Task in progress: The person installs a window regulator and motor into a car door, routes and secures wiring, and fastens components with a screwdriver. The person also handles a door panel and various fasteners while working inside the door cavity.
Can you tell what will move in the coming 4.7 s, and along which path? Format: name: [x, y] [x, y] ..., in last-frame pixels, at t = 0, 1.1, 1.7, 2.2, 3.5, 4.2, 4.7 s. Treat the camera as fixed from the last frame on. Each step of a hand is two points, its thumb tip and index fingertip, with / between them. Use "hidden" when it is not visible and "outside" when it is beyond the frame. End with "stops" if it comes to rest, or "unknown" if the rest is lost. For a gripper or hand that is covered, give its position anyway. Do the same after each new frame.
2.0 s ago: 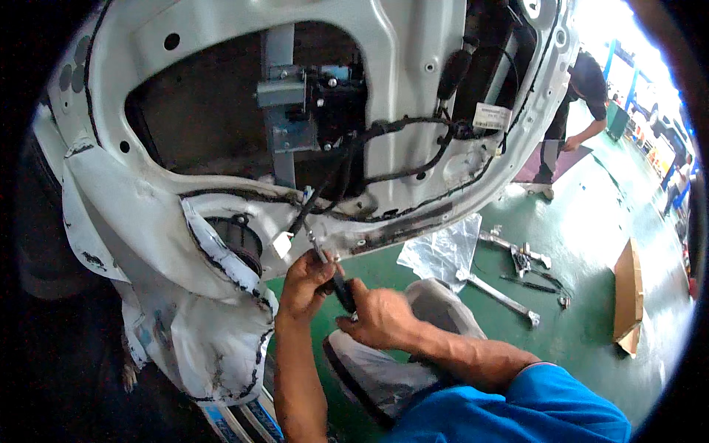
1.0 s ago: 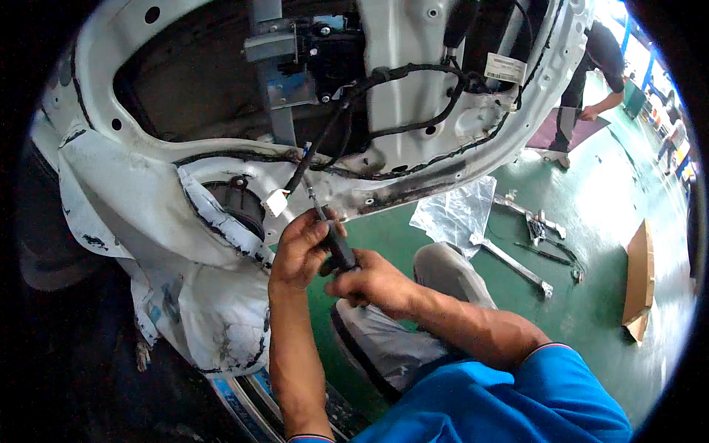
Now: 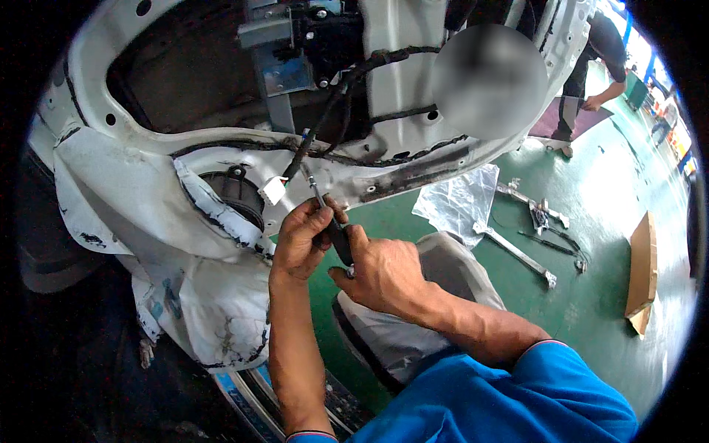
black-handled socket screwdriver: [331, 225] [318, 219] [322, 223] [302, 227] stops
chrome ratchet wrench: [351, 272] [317, 302] [335, 292] [346, 285] [367, 275] [360, 278] [356, 281]
left hand: [323, 208]/[332, 204] [315, 207]/[323, 203] [319, 204]/[324, 201] [298, 204]/[316, 203] [301, 230]/[326, 207] [300, 228]/[320, 206] [308, 223]/[322, 210]
right hand: [337, 276]/[358, 254] [311, 272]/[316, 268] [328, 281]/[353, 251] [367, 304]/[373, 281] [391, 272]/[392, 265] [389, 279]/[391, 266] [372, 286]/[370, 275]

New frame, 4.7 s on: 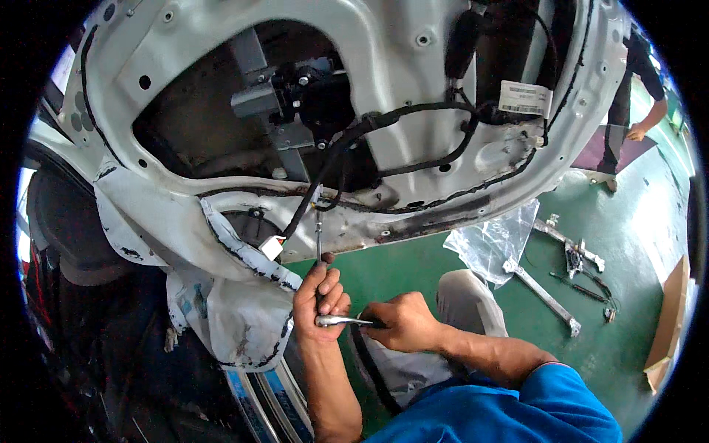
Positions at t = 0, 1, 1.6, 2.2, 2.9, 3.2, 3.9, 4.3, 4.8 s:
black-handled socket screwdriver: [320, 264] [433, 295] hidden hidden hidden hidden [479, 320] [479, 320] hidden
chrome ratchet wrench: [354, 321] [462, 358] hidden hidden hidden hidden hidden hidden hidden
left hand: [316, 265]/[330, 256] [411, 295]/[417, 288] [363, 159]/[363, 159] [355, 159]/[366, 151] [354, 155]/[358, 146] [364, 150]/[367, 137] [343, 152]/[362, 152] [332, 144]/[344, 139] [343, 157]/[350, 149]
right hand: [369, 328]/[369, 317] [445, 343]/[450, 337] [498, 342]/[505, 341] [448, 161]/[423, 113] [445, 167]/[422, 133] [443, 160]/[421, 122] [437, 323]/[432, 319] [421, 326]/[420, 324] [463, 233]/[458, 222]

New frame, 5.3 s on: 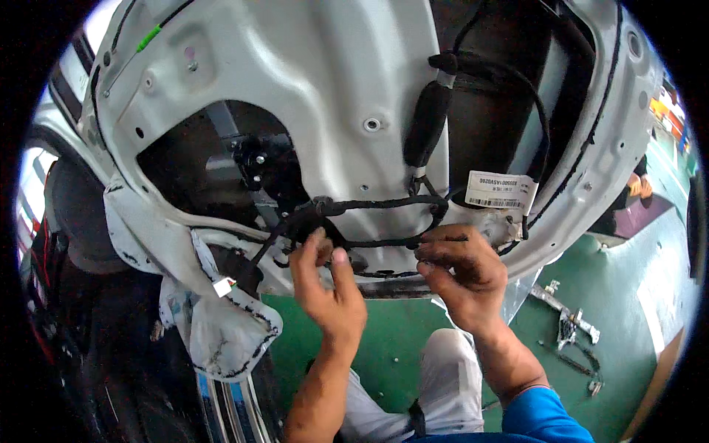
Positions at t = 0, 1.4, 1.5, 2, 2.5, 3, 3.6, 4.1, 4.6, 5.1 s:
black-handled socket screwdriver: hidden hidden [489, 406] [500, 363] [429, 356] [418, 335] [420, 286] [409, 291] [344, 321] [298, 302]
small metal bolt: [419, 254] [366, 335] [362, 332] [357, 311] [364, 324] [358, 286] [365, 195] stops
left hand: [339, 245]/[324, 222] [355, 337]/[358, 331] [353, 335]/[356, 328] [346, 313]/[353, 307] [357, 328]/[366, 319] [349, 292]/[358, 279] [378, 237]/[370, 206] [373, 236]/[370, 209] [325, 251]/[336, 241] [305, 232]/[317, 233]
right hand: [424, 268]/[425, 250] [467, 408]/[482, 398] [464, 409]/[472, 404] [499, 386]/[509, 368] [463, 381]/[454, 359] [444, 374]/[445, 343] [421, 347]/[443, 305] [386, 370]/[428, 314] [346, 382]/[385, 324] [331, 373]/[372, 319]

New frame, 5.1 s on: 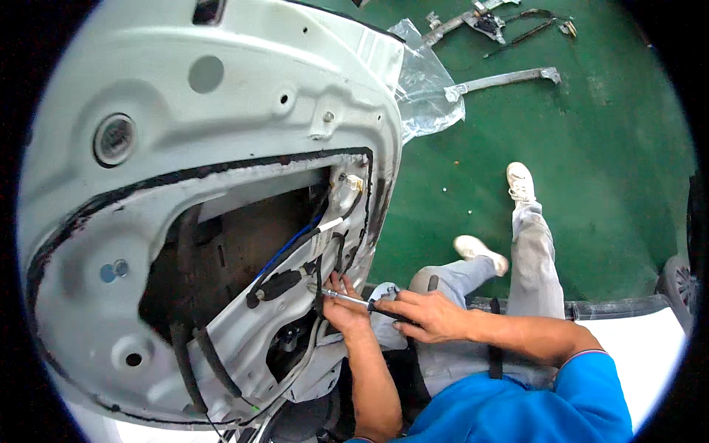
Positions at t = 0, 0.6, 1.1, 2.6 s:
right hand: [401, 327]/[380, 302] [402, 326]/[393, 302] [399, 323]/[390, 308] [397, 327]/[389, 319]

